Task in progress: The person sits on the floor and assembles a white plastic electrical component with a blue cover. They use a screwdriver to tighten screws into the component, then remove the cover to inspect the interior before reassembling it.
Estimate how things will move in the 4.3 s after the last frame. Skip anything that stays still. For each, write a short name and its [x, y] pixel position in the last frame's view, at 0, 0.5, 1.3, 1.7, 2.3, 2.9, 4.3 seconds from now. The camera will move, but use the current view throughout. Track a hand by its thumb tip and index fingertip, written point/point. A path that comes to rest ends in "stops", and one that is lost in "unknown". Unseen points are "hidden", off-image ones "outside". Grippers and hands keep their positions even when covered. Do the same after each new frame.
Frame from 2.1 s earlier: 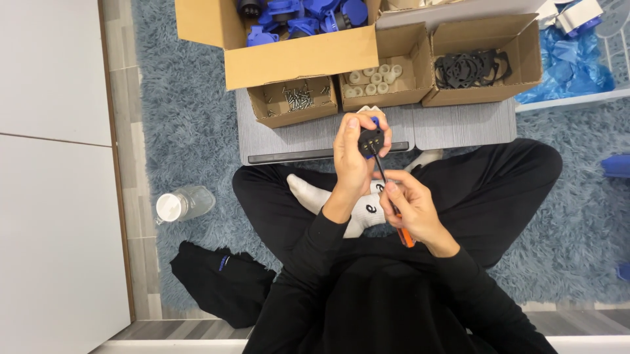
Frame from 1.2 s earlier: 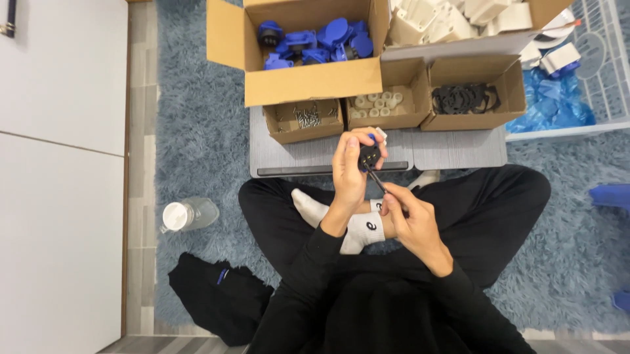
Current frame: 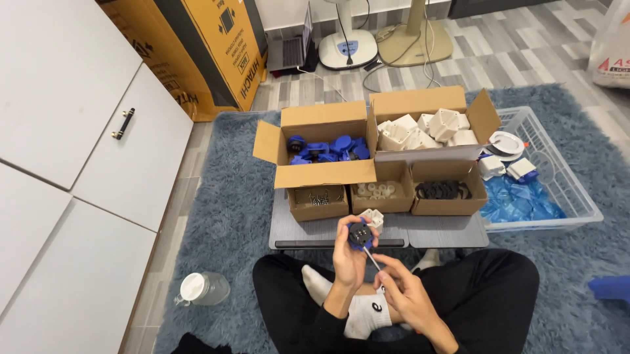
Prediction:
blue and black socket with flip cover: [360, 236] [357, 223] [367, 224] [369, 224] [365, 226] [349, 224] [385, 253]
orange-handled screwdriver: [382, 273] [388, 260] [390, 254] [391, 254] [391, 258] [442, 229] [431, 219]
left hand: [346, 227]/[360, 224] [344, 218]/[358, 212] [352, 221]/[367, 215] [353, 221]/[369, 215] [351, 225]/[364, 219] [344, 230]/[339, 215] [368, 236]/[386, 242]
right hand: [382, 275]/[372, 257] [392, 270]/[382, 253] [395, 265]/[385, 253] [395, 266]/[385, 253] [393, 265]/[384, 250] [428, 229]/[419, 225] [407, 245]/[397, 238]

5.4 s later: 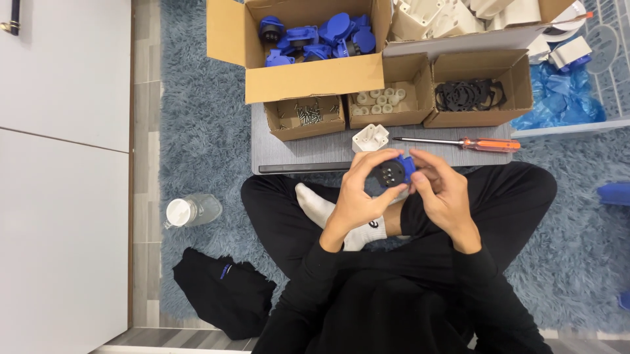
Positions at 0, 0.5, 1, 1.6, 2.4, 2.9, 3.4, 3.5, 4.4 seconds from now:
blue and black socket with flip cover: [396, 172] [397, 171] [395, 173] [392, 173] [391, 165] [330, 111] [248, 20] [257, 21] [277, 41]
white plastic socket housing: [370, 141] [370, 141] [370, 141] [370, 141] [370, 141] [370, 141] [370, 141] [370, 141] [388, 153]
left hand: [407, 188]/[398, 152] [408, 183]/[401, 150] [395, 176]/[396, 150] [399, 183]/[390, 151] [394, 168]/[395, 145] [355, 116]/[333, 97] [270, 19]/[257, 2] [269, 26]/[263, 5] [381, 160]/[381, 160]
right hand: [419, 172]/[415, 151] [414, 176]/[411, 158] [405, 183]/[404, 163] [410, 177]/[406, 167] [402, 177]/[397, 166] [428, 173]/[433, 148] [476, 177]/[480, 163] [475, 177]/[478, 163] [421, 172]/[422, 152]

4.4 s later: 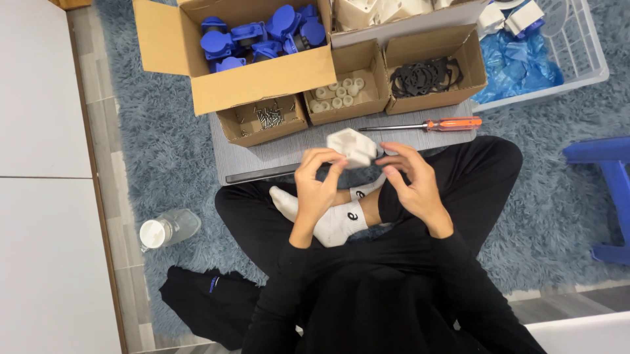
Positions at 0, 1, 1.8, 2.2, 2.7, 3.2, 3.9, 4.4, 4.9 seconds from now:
white plastic socket housing: [352, 148] [369, 174] [364, 179] [363, 178] [335, 170] [349, 162] [362, 168] stops
left hand: [345, 159]/[345, 159] [349, 181]/[353, 157] [344, 178]/[359, 152] [347, 183]/[354, 152] [352, 188]/[328, 152] [356, 171]/[345, 147] [366, 177]/[357, 152] stops
right hand: [387, 165]/[386, 144] [362, 195]/[378, 152] [359, 197]/[378, 153] [360, 198]/[375, 155] [375, 179]/[380, 148] [373, 170]/[379, 142] [366, 158]/[353, 142] [354, 163]/[347, 144] [353, 162]/[345, 148]

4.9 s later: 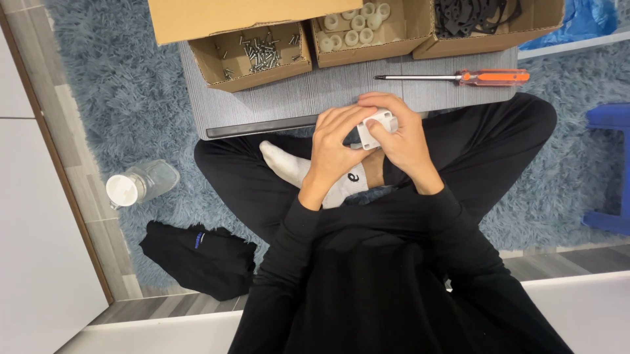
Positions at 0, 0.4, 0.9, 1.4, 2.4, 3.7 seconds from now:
right hand: [368, 121]/[359, 102] [368, 121]/[358, 104] [370, 123]/[359, 103] [368, 125]/[359, 101] [371, 114]/[366, 92] [381, 132]/[366, 93]

